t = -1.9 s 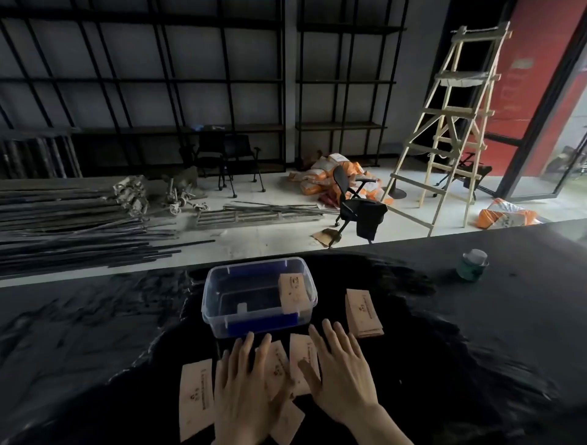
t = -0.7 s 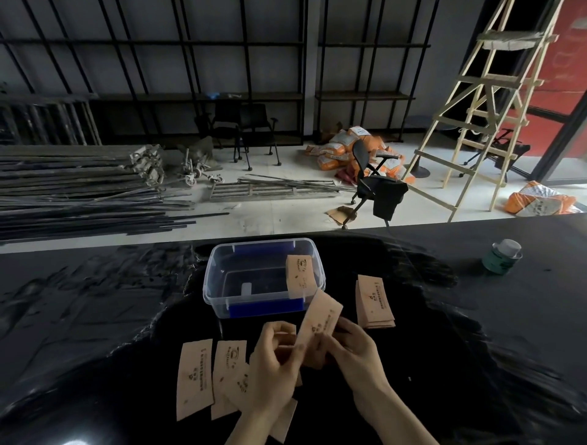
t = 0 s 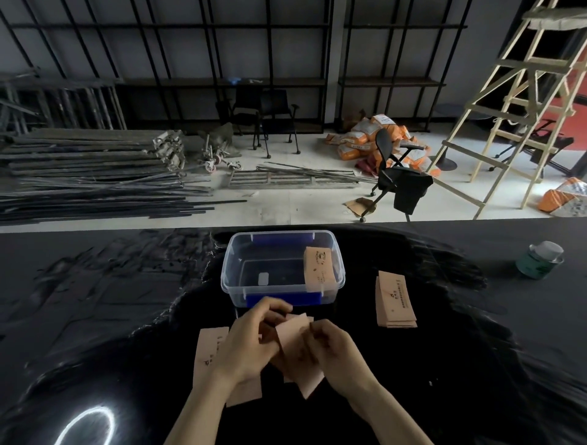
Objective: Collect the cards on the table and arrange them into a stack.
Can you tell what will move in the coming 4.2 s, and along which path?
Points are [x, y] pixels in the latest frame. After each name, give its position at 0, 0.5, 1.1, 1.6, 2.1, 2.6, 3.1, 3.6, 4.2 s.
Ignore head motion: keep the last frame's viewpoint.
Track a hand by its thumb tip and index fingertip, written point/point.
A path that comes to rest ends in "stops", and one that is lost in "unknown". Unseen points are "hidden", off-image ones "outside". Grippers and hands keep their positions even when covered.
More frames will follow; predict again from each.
stack of brown cards: [300, 353] [317, 333] [338, 340] [313, 341] [299, 353] [285, 349] [258, 362] [327, 335] [392, 291]
brown printed card: [208, 356] [208, 356] [208, 356] [208, 356] [208, 356] [217, 347] [227, 338] hidden hidden
brown printed card: [245, 385] [245, 385] [245, 385] [245, 366] [244, 351] hidden hidden hidden hidden
left hand: [281, 341]/[289, 315] [306, 316]/[307, 298] [314, 353]/[292, 308] [269, 328]/[265, 313] [252, 352]/[238, 321] [239, 334]/[221, 316] [228, 324]/[215, 304] [326, 327]/[311, 303] [388, 292]/[371, 276]
right hand: [312, 344]/[301, 339] [320, 331]/[315, 325] [344, 339]/[339, 327] [313, 339]/[312, 323] [299, 346]/[296, 342] [290, 340]/[281, 334] [260, 343]/[252, 344] [328, 327]/[328, 315] [400, 286]/[402, 284]

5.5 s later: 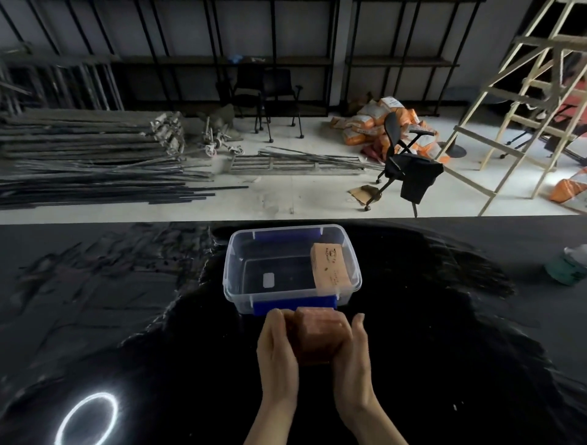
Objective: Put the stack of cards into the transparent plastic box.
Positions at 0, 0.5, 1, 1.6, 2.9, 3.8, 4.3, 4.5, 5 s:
stack of brown cards: [319, 334] [318, 339] [315, 341] [299, 343] [298, 343] [290, 274] [244, 268] [248, 271] [293, 269]
transparent plastic box with blue clips: [292, 268] [292, 268] [292, 268] [292, 268] [292, 268] [292, 268] [290, 268] [295, 277] [291, 283]

